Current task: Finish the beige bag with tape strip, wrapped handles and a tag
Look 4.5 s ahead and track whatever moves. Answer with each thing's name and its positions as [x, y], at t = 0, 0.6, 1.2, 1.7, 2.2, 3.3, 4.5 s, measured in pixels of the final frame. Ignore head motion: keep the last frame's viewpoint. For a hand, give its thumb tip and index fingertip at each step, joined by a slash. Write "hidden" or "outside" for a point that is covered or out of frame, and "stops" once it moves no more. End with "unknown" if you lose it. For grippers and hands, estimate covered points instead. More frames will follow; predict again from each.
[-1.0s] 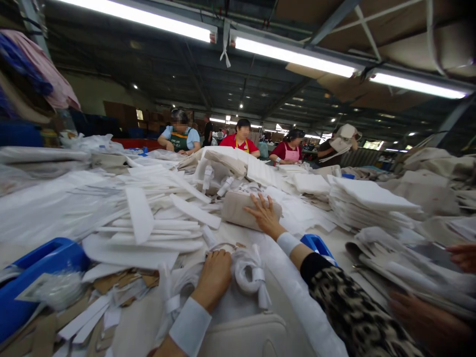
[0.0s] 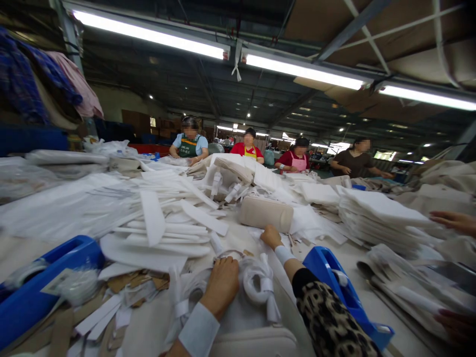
translucent plastic strip: [274, 260] [278, 265] [282, 300] [272, 334] [285, 355] [295, 303] [238, 276]
left hand: [230, 271]/[236, 272] [230, 272]/[237, 272] [241, 256]/[243, 235] [238, 259]/[250, 243] [244, 268]/[259, 256] [236, 256]/[242, 243] [229, 242]/[220, 238]
right hand: [260, 233]/[264, 231] [265, 227]/[268, 227] [254, 253]/[248, 242] unknown

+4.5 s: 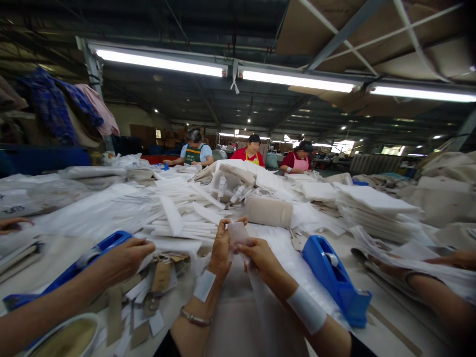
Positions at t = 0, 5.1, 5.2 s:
translucent plastic strip: [244, 253] [241, 354] outside
left hand: [235, 228]/[229, 226] [220, 234]/[224, 231] [219, 232]/[222, 229]

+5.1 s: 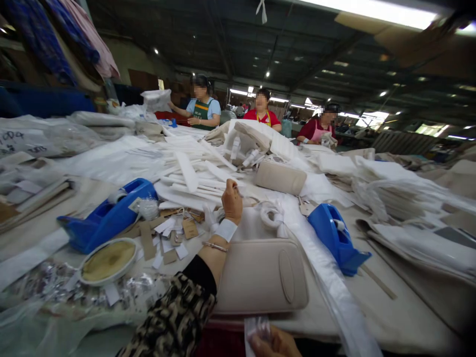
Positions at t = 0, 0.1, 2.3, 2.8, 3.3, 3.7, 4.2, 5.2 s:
translucent plastic strip: [249, 278] [248, 281] [244, 209] [249, 223] [252, 244] [251, 253] [248, 257] [251, 265]
left hand: [234, 191]/[238, 187] [234, 188]/[237, 185] [241, 206]/[238, 201] [248, 213]/[249, 212] [240, 213]/[248, 215] [241, 212]/[248, 215] [242, 212]/[248, 215] [245, 287]/[262, 276]

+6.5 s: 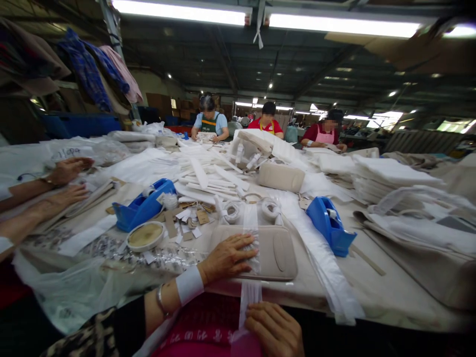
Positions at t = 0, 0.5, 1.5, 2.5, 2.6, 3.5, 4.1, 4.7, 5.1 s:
translucent plastic strip: [251, 253] [250, 254] [247, 241] [250, 249] [250, 249] [251, 241] stops
left hand: [252, 273]/[258, 253] [249, 262]/[259, 253] [241, 261]/[252, 238] [247, 235]/[250, 237] [248, 235]/[251, 235] [247, 235]/[255, 226] [251, 236]/[255, 225] [250, 235]/[255, 225] [247, 237]/[255, 229]
right hand: [258, 327]/[246, 326] [252, 335]/[242, 339] [251, 217]/[249, 221] [251, 217]/[249, 219] [250, 216]/[250, 219] [349, 214]/[346, 218] [354, 211]/[355, 208] [355, 246]/[354, 250] [290, 223]/[291, 229]

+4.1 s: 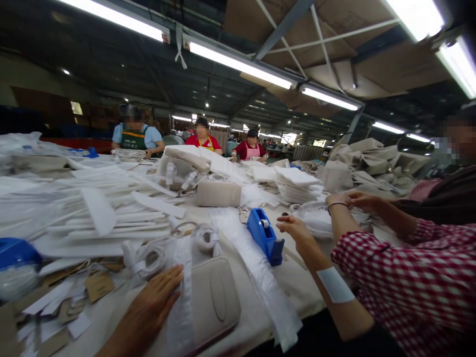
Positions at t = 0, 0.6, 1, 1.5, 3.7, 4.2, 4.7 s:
translucent plastic strip: [181, 296] [180, 297] [180, 300] [180, 310] [182, 273] [181, 298] [181, 304]
right hand: [278, 226]/[279, 222] [285, 258]/[286, 261] [223, 261]/[225, 269] [184, 257]/[180, 264] unknown

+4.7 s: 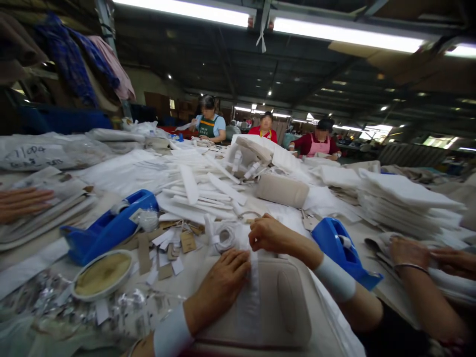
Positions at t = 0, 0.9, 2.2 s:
beige bag with wrapped handles: [254, 300] [254, 300] [256, 323]
translucent plastic strip: [251, 288] [250, 296] [246, 298]
left hand: [244, 278]/[255, 267] [245, 278]/[252, 268] [210, 274]/[208, 248]
right hand: [254, 247]/[254, 251] [243, 238]/[241, 235] [293, 311]/[292, 284]

